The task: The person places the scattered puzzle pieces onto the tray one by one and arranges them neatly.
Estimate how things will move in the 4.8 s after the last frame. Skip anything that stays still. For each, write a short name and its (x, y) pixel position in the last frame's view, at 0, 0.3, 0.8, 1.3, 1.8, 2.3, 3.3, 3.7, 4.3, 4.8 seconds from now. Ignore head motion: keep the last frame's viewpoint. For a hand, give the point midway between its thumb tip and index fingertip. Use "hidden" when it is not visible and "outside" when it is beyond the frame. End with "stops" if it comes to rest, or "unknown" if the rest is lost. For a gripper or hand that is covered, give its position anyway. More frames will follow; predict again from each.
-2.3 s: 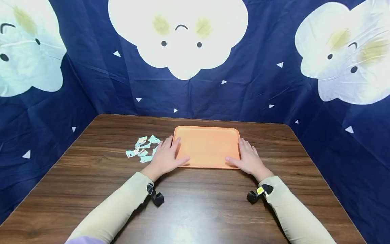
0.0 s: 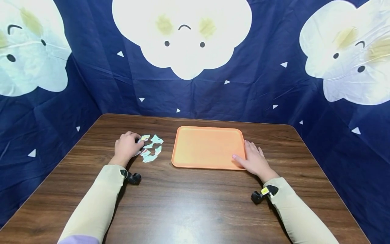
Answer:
light blue puzzle piece with yellow patch: (144, 138) (145, 138) (148, 135) (155, 130) (164, 130) (174, 129) (192, 132) (194, 134) stops
left hand: (135, 140) (136, 140) (139, 136) (147, 131) (156, 130) (168, 130) (187, 133) (189, 135) (189, 136) (185, 132)

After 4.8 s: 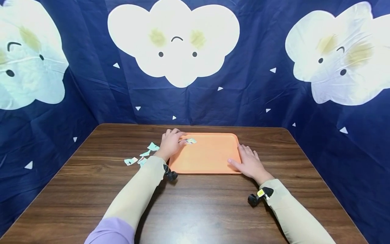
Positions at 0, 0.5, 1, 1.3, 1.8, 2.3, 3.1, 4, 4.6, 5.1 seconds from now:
wide light blue puzzle piece with dark dot: (153, 147) (153, 147) (153, 147) (154, 147) (156, 146) (157, 146) (160, 143) (180, 141) (192, 140) (199, 142)
left hand: (181, 138) (164, 137) (150, 141) (148, 143) (148, 145) (146, 146) (150, 144) (170, 141) (183, 140) (191, 142)

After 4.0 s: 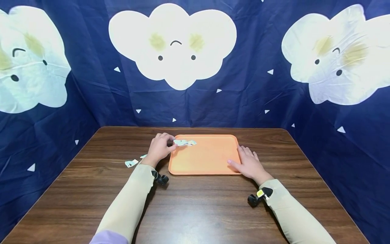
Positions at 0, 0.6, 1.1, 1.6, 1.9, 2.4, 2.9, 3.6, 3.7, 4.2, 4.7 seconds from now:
wide light blue puzzle piece with dark dot: (180, 142) (192, 142) (199, 143) (202, 144) stops
left hand: (170, 143) (183, 142) (190, 143) (194, 144) (195, 144) (195, 144) (195, 144) (195, 144) (195, 144) (190, 139) (172, 141)

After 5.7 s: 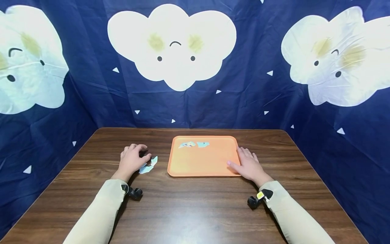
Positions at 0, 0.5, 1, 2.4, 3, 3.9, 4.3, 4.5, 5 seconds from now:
small triangular light blue puzzle piece: (145, 157) (145, 156) (145, 156) (147, 153) (149, 152) (156, 147) (170, 143) (176, 141) (188, 141)
left hand: (143, 152) (141, 155) (140, 154) (144, 152) (144, 150) (154, 143) (168, 140) (174, 139) (187, 138)

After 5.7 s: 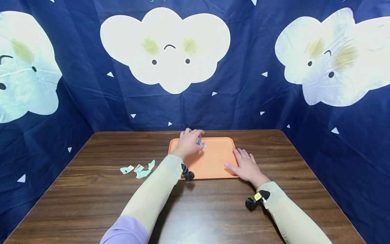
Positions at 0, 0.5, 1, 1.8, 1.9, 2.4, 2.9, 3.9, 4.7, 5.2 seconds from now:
small triangular light blue puzzle piece: (200, 141) (208, 143) (213, 147) stops
left hand: (199, 139) (207, 142) (213, 147) (211, 146) (211, 145) (203, 143) (185, 144) (132, 157) (119, 169) (122, 169)

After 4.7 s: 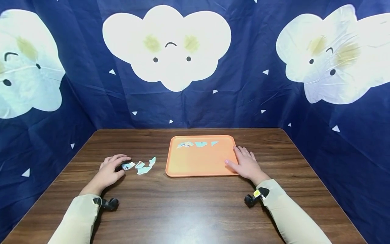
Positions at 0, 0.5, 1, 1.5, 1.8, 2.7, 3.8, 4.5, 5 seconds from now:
light blue puzzle piece with white end: (128, 165) (128, 165) (129, 165) (127, 166) (131, 163) (174, 147) (208, 145) (217, 146) (221, 148)
left hand: (121, 165) (123, 166) (123, 165) (123, 167) (127, 163) (170, 149) (206, 146) (214, 148) (218, 151)

